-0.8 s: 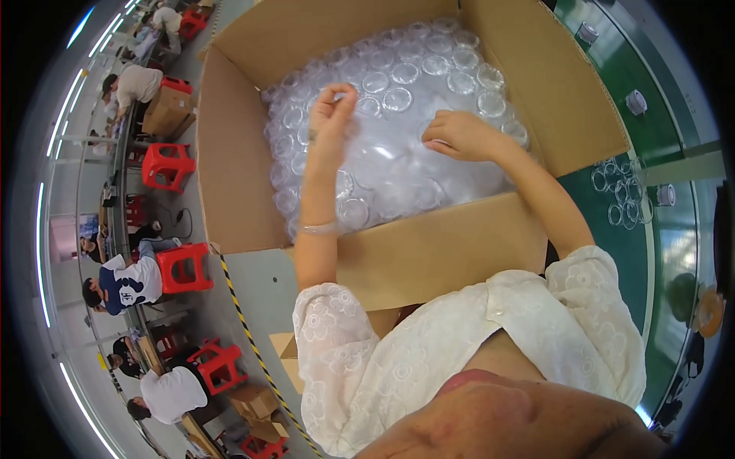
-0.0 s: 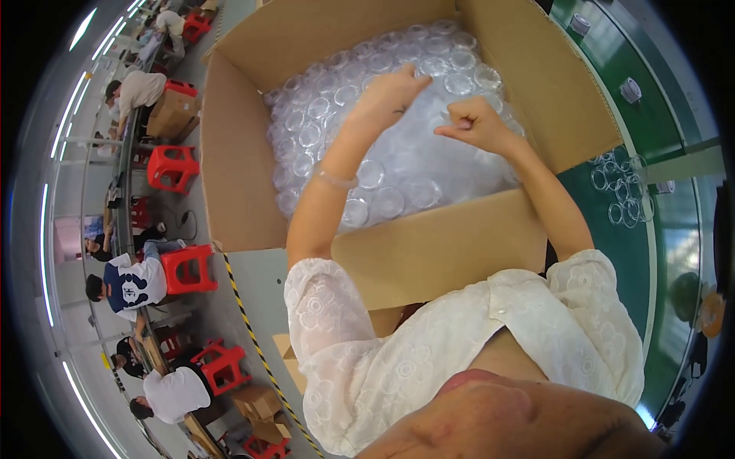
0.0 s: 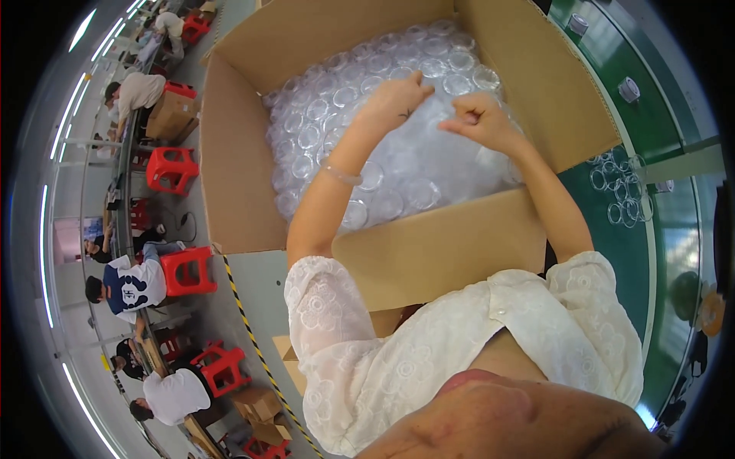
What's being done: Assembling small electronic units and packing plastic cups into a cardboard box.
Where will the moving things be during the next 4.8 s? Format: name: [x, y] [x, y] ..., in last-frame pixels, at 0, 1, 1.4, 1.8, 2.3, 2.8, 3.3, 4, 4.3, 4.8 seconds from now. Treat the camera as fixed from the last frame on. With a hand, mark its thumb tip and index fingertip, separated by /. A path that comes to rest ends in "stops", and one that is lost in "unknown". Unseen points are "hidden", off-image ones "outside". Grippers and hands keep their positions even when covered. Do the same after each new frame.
thin translucent plastic bag: [419, 138] [420, 136] [415, 133] [410, 123] [419, 140] [421, 142] [422, 138] [423, 135] [419, 134] [428, 127]
left hand: [421, 95]/[423, 88] [411, 110]/[394, 115] [389, 85]/[371, 95] [352, 68]/[350, 65] [375, 148]/[377, 149] [383, 168]/[390, 169] [384, 167]/[378, 165] [378, 97]/[360, 107] [367, 81]/[348, 84] [355, 70]/[343, 66]
right hand: [448, 121]/[479, 117] [458, 91]/[457, 88] [434, 84]/[445, 82] [439, 54]/[458, 54] [487, 92]/[468, 88] [479, 103]/[480, 97] [461, 84]/[471, 78] [481, 82]/[479, 72] [486, 65]/[478, 60] [496, 48]/[501, 43]

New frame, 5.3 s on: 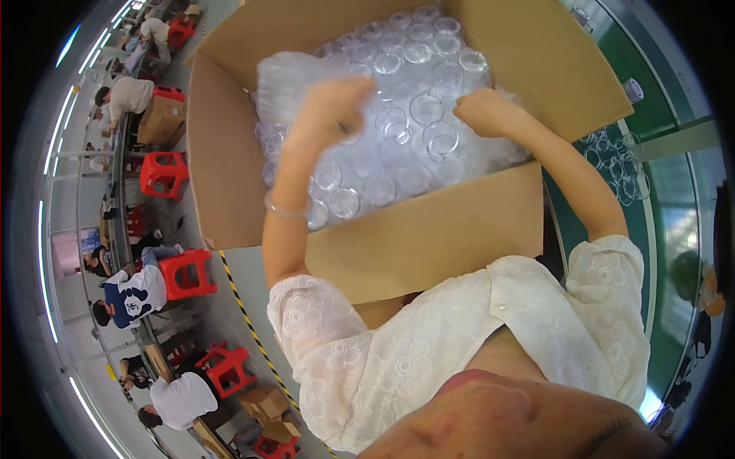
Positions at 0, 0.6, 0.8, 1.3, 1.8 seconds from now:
thin translucent plastic bag: [402, 129] [412, 146] stops
left hand: [354, 110]/[364, 95] [408, 171]/[411, 161] [406, 159]/[394, 165] [404, 159]/[407, 162] [389, 147]/[393, 132]
right hand: [478, 121]/[474, 123] [488, 118]/[485, 114] [488, 123]/[485, 118] [488, 125]/[484, 108] [451, 111]/[459, 101]

